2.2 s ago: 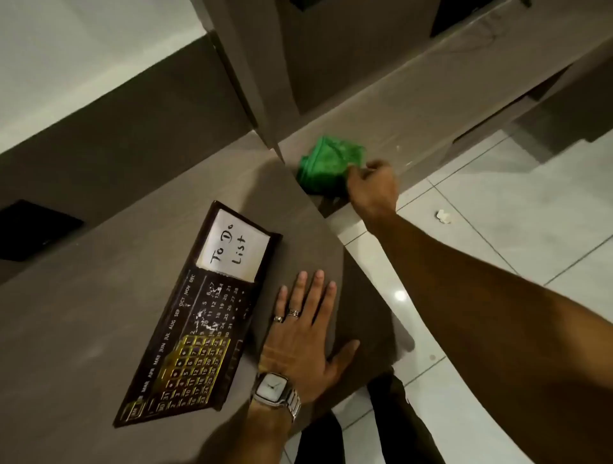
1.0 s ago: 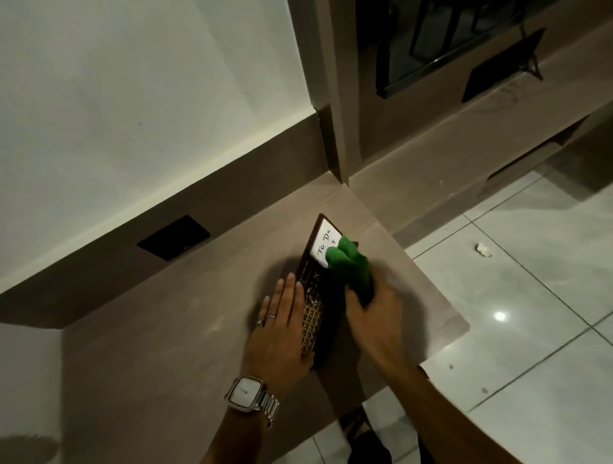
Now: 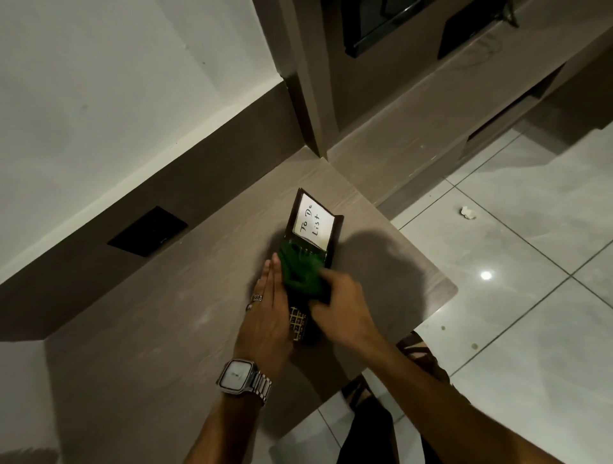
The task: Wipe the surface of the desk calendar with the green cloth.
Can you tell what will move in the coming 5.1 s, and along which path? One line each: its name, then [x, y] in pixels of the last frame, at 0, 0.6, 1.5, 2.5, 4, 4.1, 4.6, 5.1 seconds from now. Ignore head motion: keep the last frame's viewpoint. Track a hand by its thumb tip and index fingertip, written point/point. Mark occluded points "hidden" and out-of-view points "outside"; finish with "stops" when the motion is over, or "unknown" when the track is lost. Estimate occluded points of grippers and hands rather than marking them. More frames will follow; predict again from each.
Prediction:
green cloth: [304, 271] [359, 213] [332, 285] [327, 290] [299, 267] [296, 257] [293, 208] [294, 204]
right hand: [313, 302]/[306, 271] [352, 230]/[360, 211] [342, 288]/[330, 270] [337, 295]/[333, 277] [298, 293]/[299, 265] [297, 283]/[297, 251] [287, 236]/[276, 214] [298, 232]/[283, 213]

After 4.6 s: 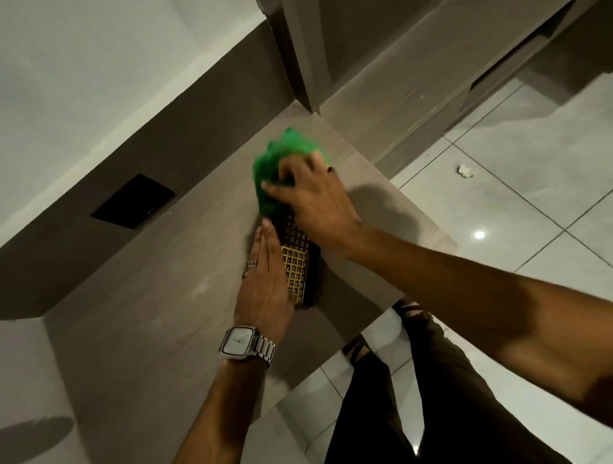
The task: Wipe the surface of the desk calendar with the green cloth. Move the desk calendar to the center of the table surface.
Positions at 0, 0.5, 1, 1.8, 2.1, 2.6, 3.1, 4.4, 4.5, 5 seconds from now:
green cloth: [285, 166] [288, 162] [303, 200] [306, 235] [305, 212] [308, 216] [325, 319] [356, 117] stops
left hand: [297, 292]/[265, 221] [295, 292]/[266, 219] [299, 285]/[270, 218] [299, 282]/[265, 220] [299, 284]/[268, 220] [302, 281]/[269, 218] [305, 283]/[268, 216] [406, 240]/[373, 200] [406, 239]/[372, 199] [296, 279]/[252, 243]
right hand: [281, 198]/[268, 174] [293, 193]/[275, 174] [299, 234]/[301, 193] [300, 276]/[290, 234] [296, 235]/[298, 201] [305, 232]/[302, 216] [329, 315]/[319, 305] [347, 132]/[334, 120] [320, 140]/[307, 134] [301, 156]/[297, 167]

